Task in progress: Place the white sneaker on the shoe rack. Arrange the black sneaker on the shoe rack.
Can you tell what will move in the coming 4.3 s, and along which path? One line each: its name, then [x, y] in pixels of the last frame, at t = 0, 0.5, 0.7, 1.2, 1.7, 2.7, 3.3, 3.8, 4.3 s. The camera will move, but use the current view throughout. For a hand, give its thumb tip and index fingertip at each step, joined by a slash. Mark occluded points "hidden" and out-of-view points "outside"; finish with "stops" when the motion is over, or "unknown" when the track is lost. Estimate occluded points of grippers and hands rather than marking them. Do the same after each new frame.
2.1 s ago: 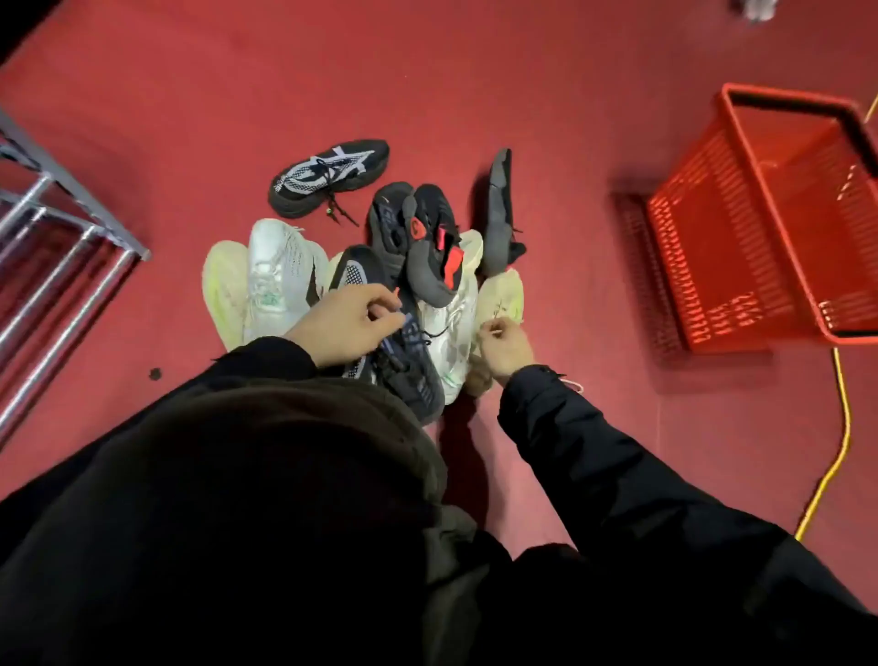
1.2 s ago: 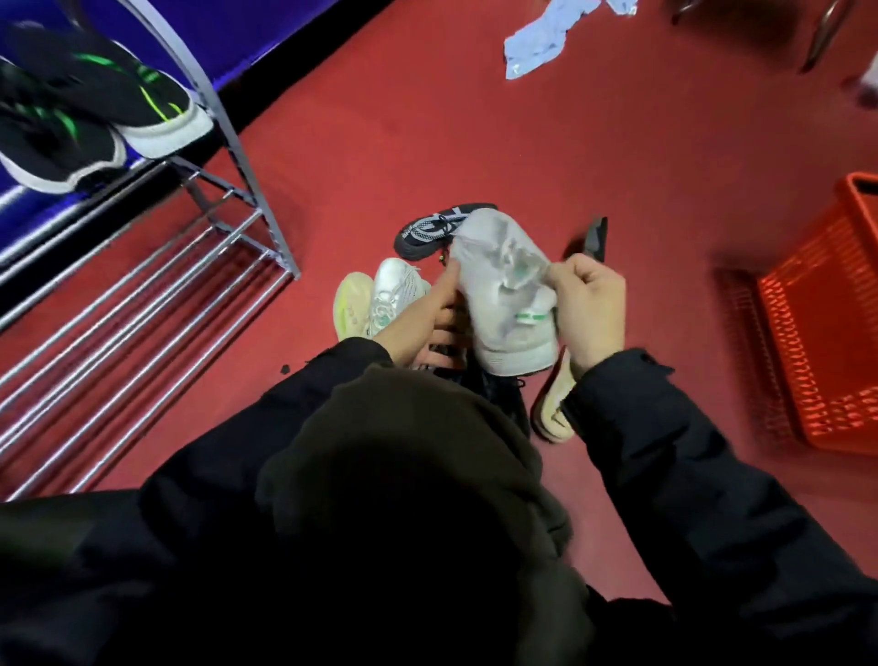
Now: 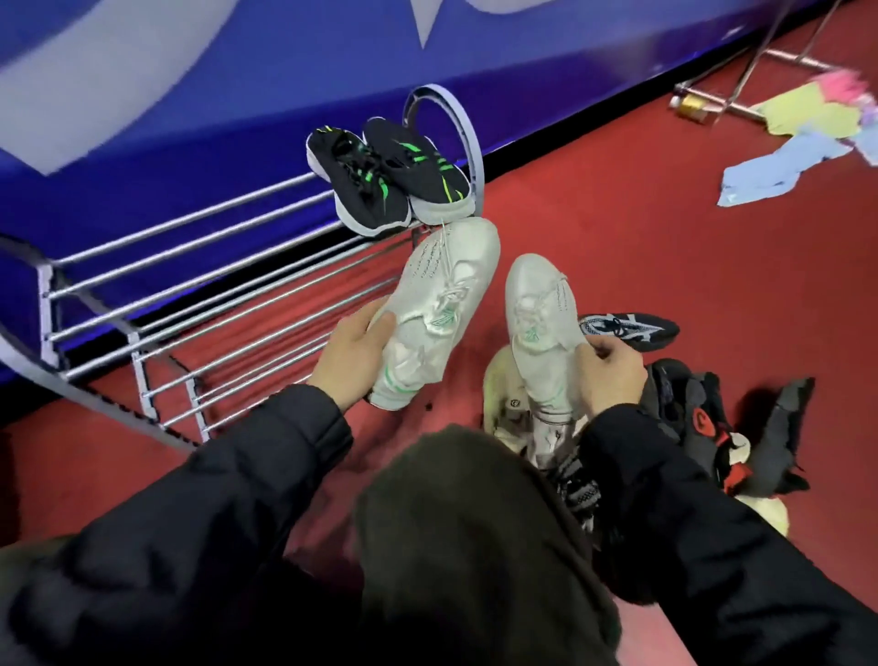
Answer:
white sneaker with green trim: [435, 310] [148, 189] [48, 209] [79, 276] [46, 247] [73, 280] stops
white sneaker with green trim: [543, 336] [400, 197] [267, 190] [196, 231] [157, 247] stops
black sneaker with green stripes: [357, 181] [357, 181] [357, 181] [357, 181] [357, 181] [363, 197] [349, 203] [361, 192] [362, 189]
left hand: [390, 312]/[413, 299] [70, 213]/[104, 213] outside/[30, 274] [49, 284]/[43, 260] [117, 293]/[94, 268] [235, 154]/[269, 193] [353, 203]/[322, 185] [381, 214]/[350, 193] [497, 345]/[498, 331]
right hand: [586, 348]/[579, 342] [468, 214]/[443, 192] [318, 193]/[298, 189] [229, 225]/[215, 223] [184, 233]/[187, 253] [421, 107]/[392, 91] [402, 201]/[394, 189] [398, 225]/[396, 209] [531, 363]/[530, 372]

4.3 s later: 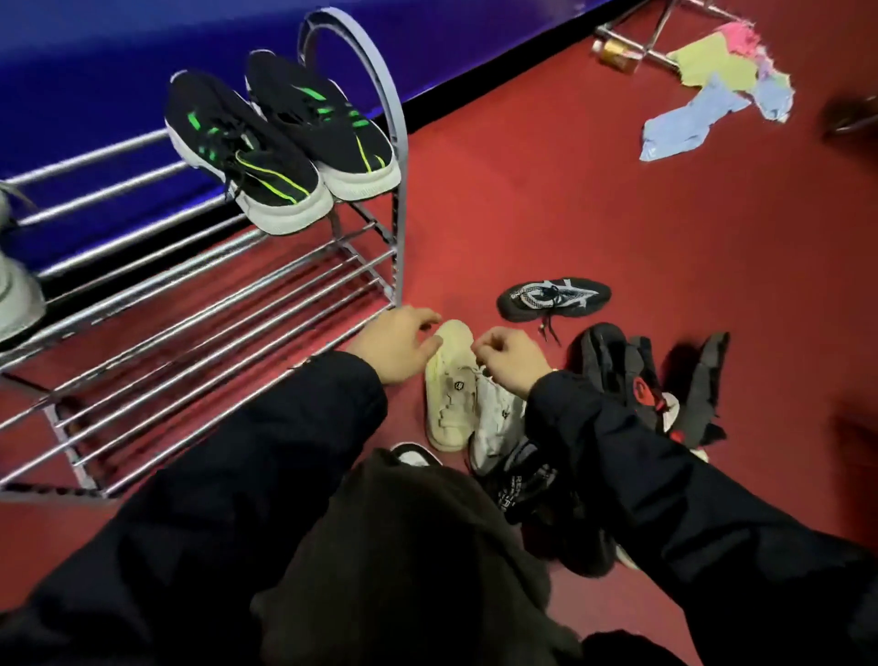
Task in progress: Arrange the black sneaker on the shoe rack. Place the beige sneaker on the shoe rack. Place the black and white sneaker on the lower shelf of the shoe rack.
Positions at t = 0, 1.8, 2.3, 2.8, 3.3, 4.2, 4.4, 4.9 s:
beige sneaker with logo tag: [450, 384] [612, 387] [597, 323] [13, 112] [8, 187] outside [163, 205] [163, 205]
beige sneaker with loose lace: hidden [674, 497] [715, 353] [364, 88] [189, 163] [129, 133] [152, 155] [152, 155]
left hand: [438, 339]/[438, 319] [561, 406]/[561, 400] [540, 348]/[549, 345] outside [25, 241]/[12, 190] [133, 234]/[119, 207] [222, 185]/[228, 162] [509, 387]/[513, 383]
right hand: [477, 352]/[475, 360] [679, 524]/[679, 540] [759, 426]/[753, 421] [408, 136]/[385, 150] [211, 136]/[216, 159] [151, 168]/[141, 158] [225, 150]/[210, 162] [554, 423]/[540, 418]

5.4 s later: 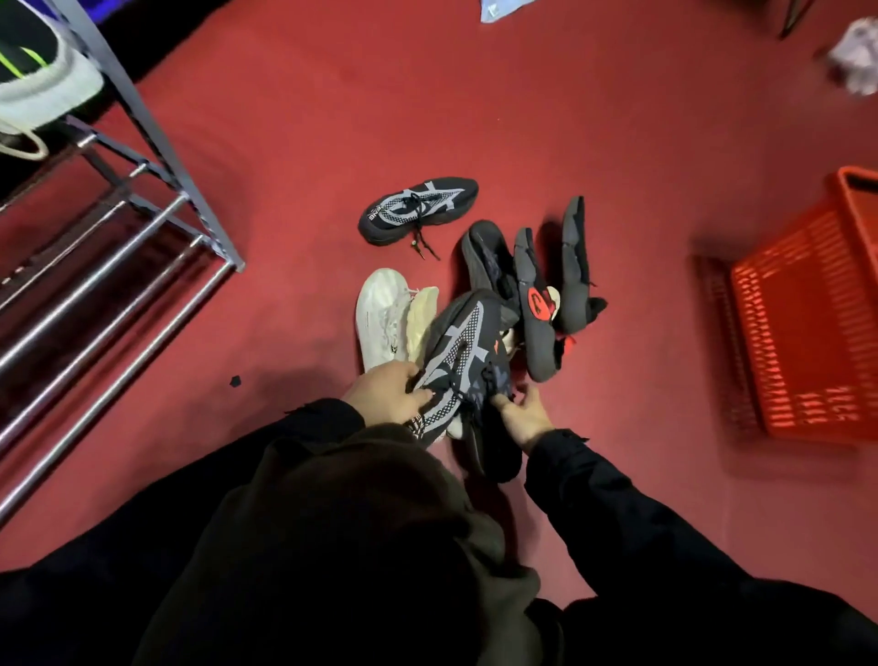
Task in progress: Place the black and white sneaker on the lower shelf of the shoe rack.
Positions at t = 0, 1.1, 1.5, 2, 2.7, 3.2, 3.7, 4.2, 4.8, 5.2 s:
black and white patterned sneaker: [456, 364] [388, 296] [340, 283] [318, 249] [122, 356] outside outside outside outside outside
black and white patterned sneaker: [418, 209] [418, 209] [418, 209] [422, 210] [286, 270] outside outside outside stops
left hand: [432, 391]/[425, 385] [374, 330]/[366, 327] [338, 301]/[331, 306] [310, 282]/[317, 278] [83, 368]/[139, 372] outside outside outside outside outside
right hand: [487, 399]/[505, 390] [567, 313]/[565, 326] [526, 246]/[534, 230] [398, 215]/[402, 249] [321, 271]/[351, 280] outside outside outside outside outside

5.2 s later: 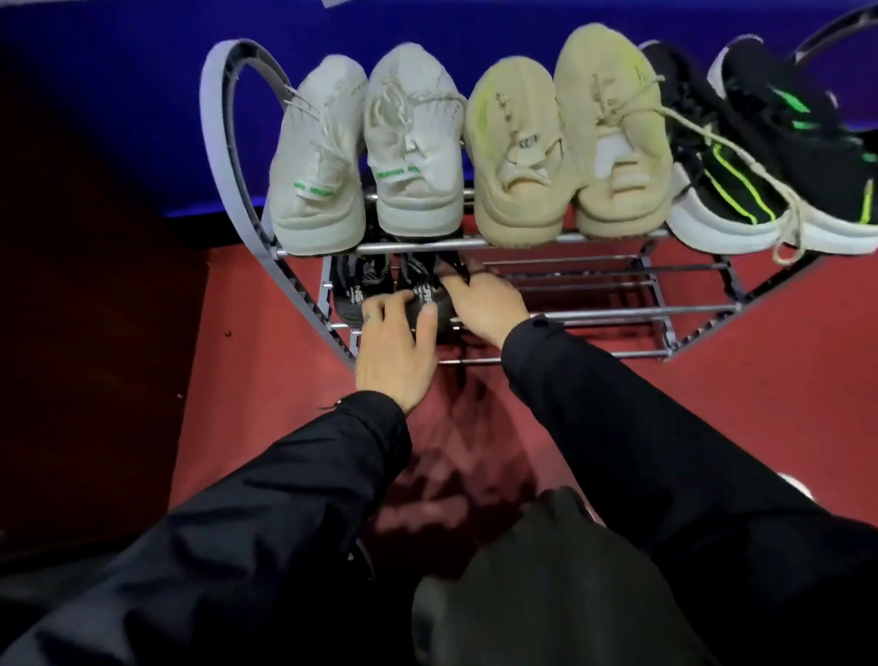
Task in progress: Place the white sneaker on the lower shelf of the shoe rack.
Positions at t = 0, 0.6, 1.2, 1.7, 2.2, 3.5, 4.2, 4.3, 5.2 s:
white sneaker with black lettering: [782, 541] [782, 541] [759, 541] [754, 486] [854, 564] [787, 497] [703, 461] [695, 457] [502, 287]
white sneaker with black lettering: outside outside outside outside outside outside [753, 553] [748, 553] [577, 305]
left hand: [428, 306]/[412, 299] [759, 516]/[725, 527] [734, 597]/[693, 571] [725, 505]/[714, 475] [815, 550]/[796, 525] [756, 487]/[741, 468] [671, 457]/[660, 439] [663, 451]/[655, 435] [472, 279]/[474, 291]
right hand: [440, 266]/[459, 275] [755, 541]/[740, 527] [758, 626]/[787, 597] [793, 635]/[783, 610] outside [847, 658]/[812, 664] [720, 585]/[762, 611] [729, 586]/[742, 599] [605, 296]/[591, 315]

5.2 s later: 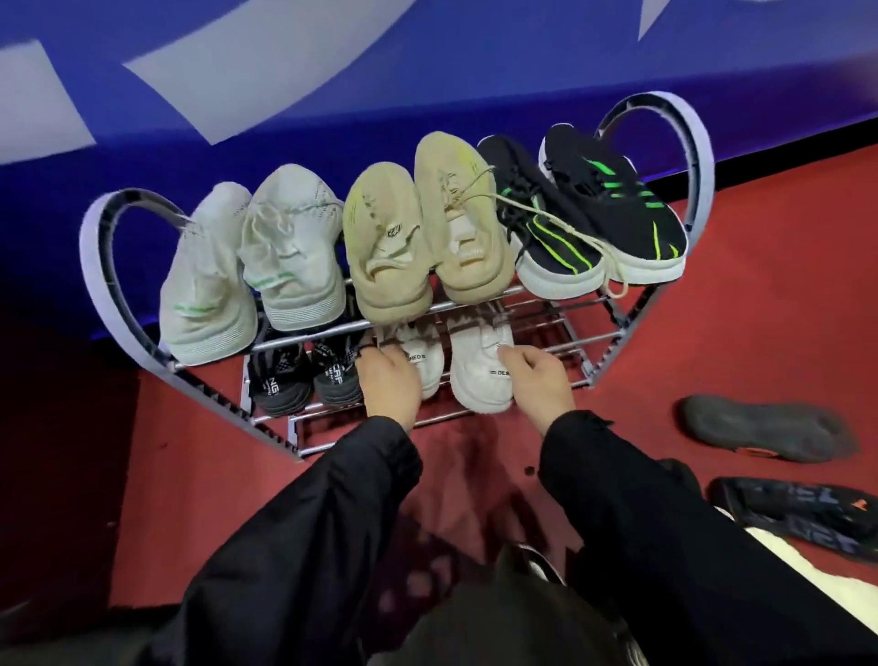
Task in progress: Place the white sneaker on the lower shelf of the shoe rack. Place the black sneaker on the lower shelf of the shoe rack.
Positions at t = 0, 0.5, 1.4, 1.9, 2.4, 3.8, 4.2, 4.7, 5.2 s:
white sneaker with black lettering: [481, 360] [459, 350] [454, 333] stops
black sneaker with 750 print: hidden hidden [660, 548] [651, 534] [674, 512] [685, 480] [593, 454] [586, 445] [580, 436]
black sneaker with 750 print: [798, 512] [798, 512] [798, 512] [798, 512] [798, 512] [798, 512] [798, 512] [812, 501] [826, 490]
black and red sneaker: outside outside outside outside outside outside [638, 505] [605, 520] [605, 520]
left hand: [383, 353]/[390, 362] [428, 386]/[389, 369] [614, 558]/[608, 527] [634, 546]/[617, 533] [635, 535]/[648, 529] [640, 498]/[660, 495] [564, 479]/[569, 463] unknown
right hand: [502, 348]/[497, 366] [482, 325]/[488, 344] [668, 562]/[684, 552] [659, 559]/[667, 538] [792, 508]/[834, 538] outside [656, 559]/[661, 576] unknown

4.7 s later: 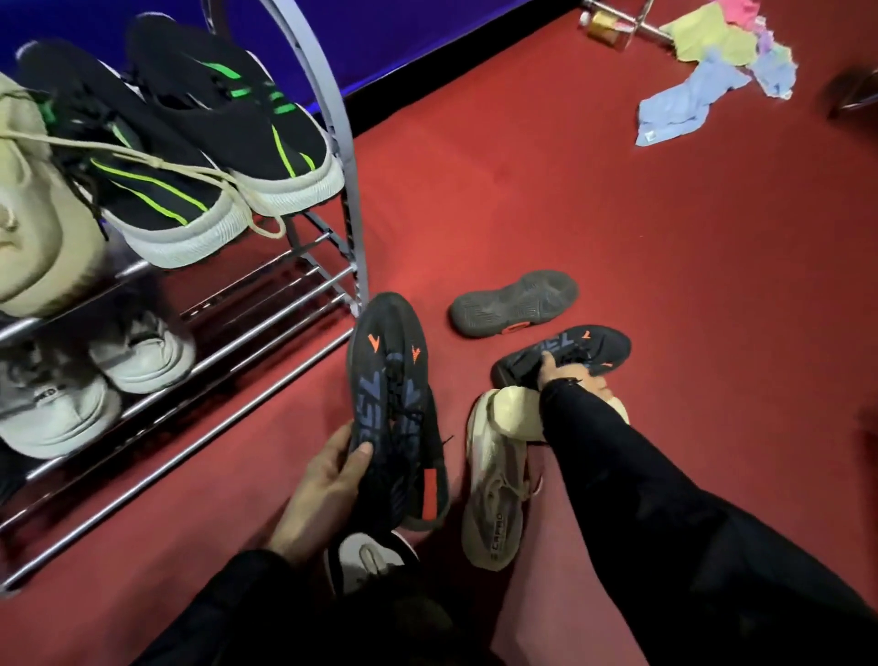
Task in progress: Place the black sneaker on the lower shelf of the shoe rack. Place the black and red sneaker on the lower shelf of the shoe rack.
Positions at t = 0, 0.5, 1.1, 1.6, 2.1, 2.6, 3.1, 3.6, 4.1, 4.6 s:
black sneaker with 750 print: [337, 400] [339, 398] [241, 418] [271, 438] [317, 367] [322, 281] [320, 271] [310, 266] [305, 253] [305, 253]
black sneaker with 750 print: [560, 354] [556, 339] [347, 363] [207, 289] [190, 320] [206, 298] [224, 298] [241, 297] [235, 292] [235, 292]
black and red sneaker: [428, 474] [428, 474] [428, 474] [428, 474] [428, 474] [428, 474] [428, 474] [428, 474] [428, 474] [397, 410]

